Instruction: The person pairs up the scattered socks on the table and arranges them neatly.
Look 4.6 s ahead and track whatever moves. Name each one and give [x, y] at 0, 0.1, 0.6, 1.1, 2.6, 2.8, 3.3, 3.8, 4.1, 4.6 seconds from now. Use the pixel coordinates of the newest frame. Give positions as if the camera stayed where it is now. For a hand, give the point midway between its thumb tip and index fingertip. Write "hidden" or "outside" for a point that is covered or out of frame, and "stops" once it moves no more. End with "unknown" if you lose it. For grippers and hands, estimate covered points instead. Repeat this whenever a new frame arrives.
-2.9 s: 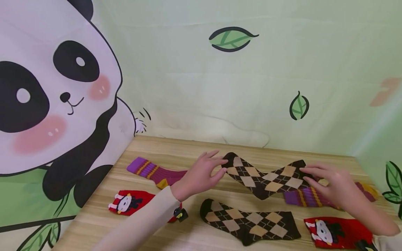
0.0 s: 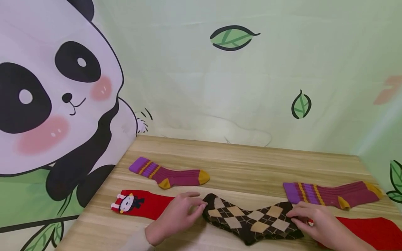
left hand: [203, 200] [204, 200] [204, 202] [204, 204] [215, 201] [219, 202] [226, 205] [229, 212] [227, 213] [225, 214]
right hand: [279, 213] [279, 213] [278, 215] [277, 217] [265, 213] [261, 214] [257, 216] [256, 222] stops

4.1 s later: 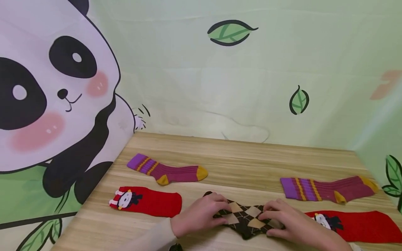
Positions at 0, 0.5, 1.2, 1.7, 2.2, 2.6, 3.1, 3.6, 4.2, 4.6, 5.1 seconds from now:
brown argyle sock: [246, 219] [245, 218] [245, 219] [244, 215] [242, 204] [240, 196] [240, 189] [239, 181] [239, 172] [240, 165] [242, 159]
left hand: [225, 209] [223, 210] [222, 210] [221, 208] [219, 199] [219, 192] [219, 184] [220, 177] [223, 169] [223, 163] [224, 158]
right hand: [253, 219] [252, 219] [253, 219] [251, 214] [249, 204] [248, 196] [247, 188] [245, 180] [245, 172] [245, 166] [247, 160]

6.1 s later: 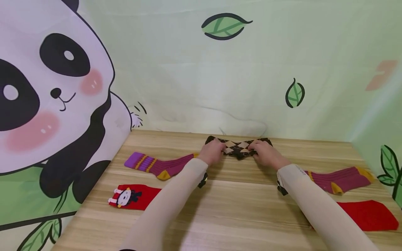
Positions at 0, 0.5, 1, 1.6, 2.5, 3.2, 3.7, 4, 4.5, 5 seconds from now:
left hand: [219, 149] [219, 149] [220, 149] [212, 147] [176, 146] [151, 147] [146, 151] [145, 153] stops
right hand: [246, 150] [245, 151] [241, 146] [228, 147] [205, 149] [189, 152] [182, 154] [181, 154] [181, 157] [182, 159]

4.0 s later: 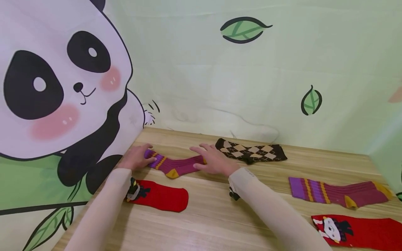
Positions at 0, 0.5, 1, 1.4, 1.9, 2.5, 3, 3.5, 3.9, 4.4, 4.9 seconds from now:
left hand: [156, 151] [155, 153] [155, 153] [156, 152] [155, 154] [152, 152] [150, 150] [147, 148] [145, 146] stops
right hand: [191, 154] [191, 157] [191, 159] [190, 158] [192, 160] [196, 160] [197, 161] [197, 162] [195, 160] [196, 158] [199, 159]

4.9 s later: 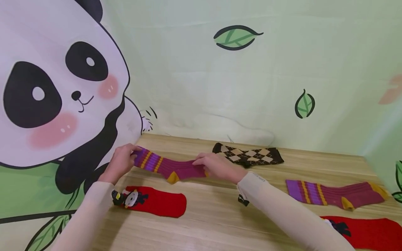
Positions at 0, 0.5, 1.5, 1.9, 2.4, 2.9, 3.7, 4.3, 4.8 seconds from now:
purple sock with yellow stripes: [174, 169] [176, 171] [187, 177] [194, 181] [204, 187] [216, 192] [232, 204] [240, 212] [242, 215]
left hand: [141, 150] [143, 151] [153, 157] [158, 159] [169, 162] [179, 167] [193, 175] [199, 181] [201, 184]
right hand: [197, 163] [199, 165] [212, 172] [220, 175] [231, 182] [243, 188] [259, 200] [267, 207] [269, 209]

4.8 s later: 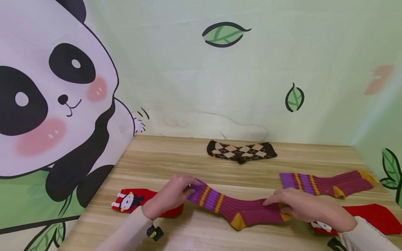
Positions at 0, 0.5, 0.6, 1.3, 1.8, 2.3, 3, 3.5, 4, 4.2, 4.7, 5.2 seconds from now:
left hand: [196, 183] [197, 185] [197, 186] [199, 188] stops

